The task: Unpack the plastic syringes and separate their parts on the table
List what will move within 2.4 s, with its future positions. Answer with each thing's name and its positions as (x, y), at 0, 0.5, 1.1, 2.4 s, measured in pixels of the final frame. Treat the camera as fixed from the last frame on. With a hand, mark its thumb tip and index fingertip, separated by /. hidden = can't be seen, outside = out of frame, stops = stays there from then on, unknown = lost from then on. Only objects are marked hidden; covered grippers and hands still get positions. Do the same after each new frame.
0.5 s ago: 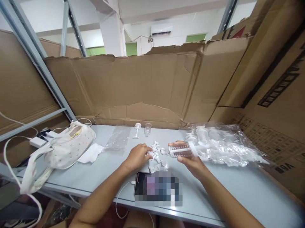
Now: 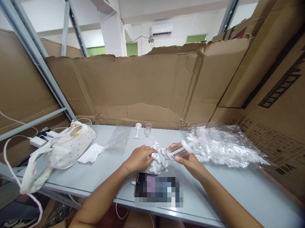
clear syringe barrel: (177, 151) (168, 167) (168, 161) (170, 152)
white syringe plunger with cap: (188, 146) (160, 149) (156, 147) (144, 128)
left hand: (154, 159)/(158, 154) (161, 160)/(168, 149) (154, 147)/(158, 140) (141, 138)/(146, 138)
right hand: (175, 157)/(171, 148) (175, 170)/(163, 171) (171, 165)/(161, 158) (169, 158)/(165, 153)

